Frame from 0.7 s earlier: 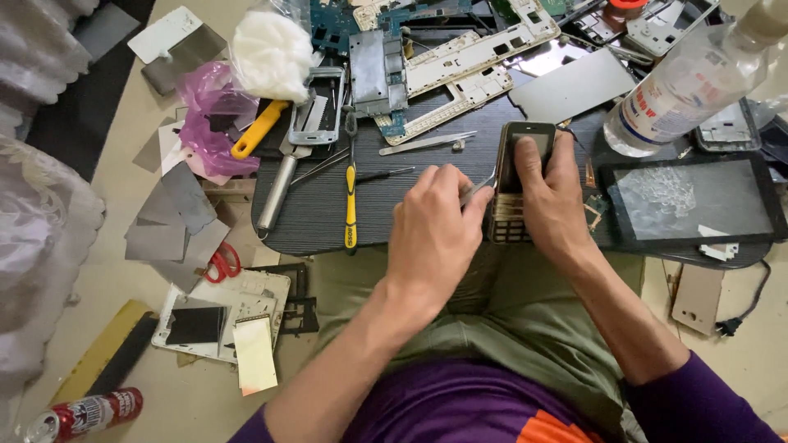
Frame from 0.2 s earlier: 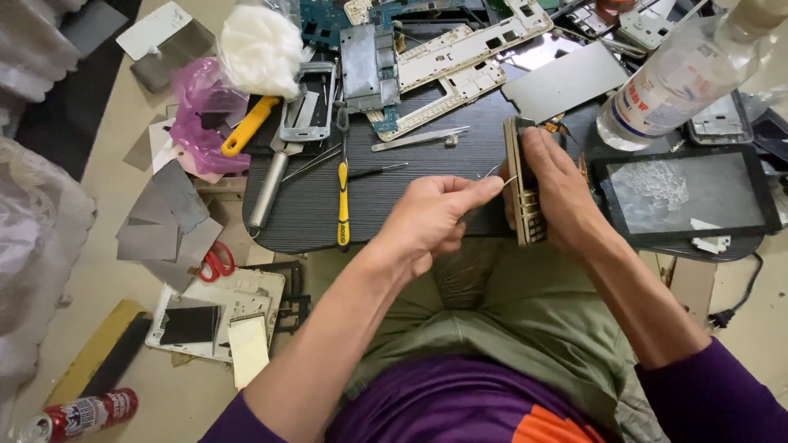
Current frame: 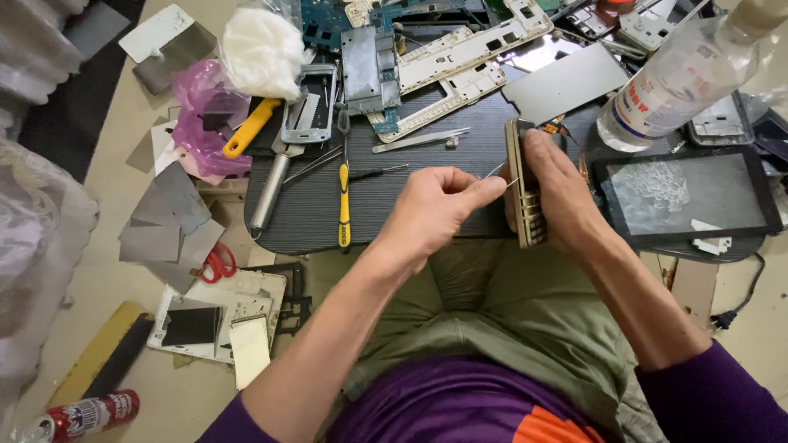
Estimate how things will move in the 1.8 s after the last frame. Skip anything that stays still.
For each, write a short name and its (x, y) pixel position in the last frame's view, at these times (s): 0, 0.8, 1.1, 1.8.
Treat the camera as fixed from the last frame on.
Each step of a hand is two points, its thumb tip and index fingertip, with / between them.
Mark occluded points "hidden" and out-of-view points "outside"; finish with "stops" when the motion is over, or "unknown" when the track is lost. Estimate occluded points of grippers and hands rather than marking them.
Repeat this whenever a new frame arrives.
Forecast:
gold and black keypad phone: (523, 183) (516, 199) (518, 190) (530, 163)
curved metal tweezers: (491, 178) (481, 194) (475, 182) (476, 186)
left hand: (504, 184)/(484, 199) (478, 203)/(464, 194) (488, 190)/(477, 206) (485, 192)/(473, 214)
right hand: (537, 132)/(510, 165) (487, 159)/(499, 145) (510, 140)/(495, 143) (558, 123)/(534, 122)

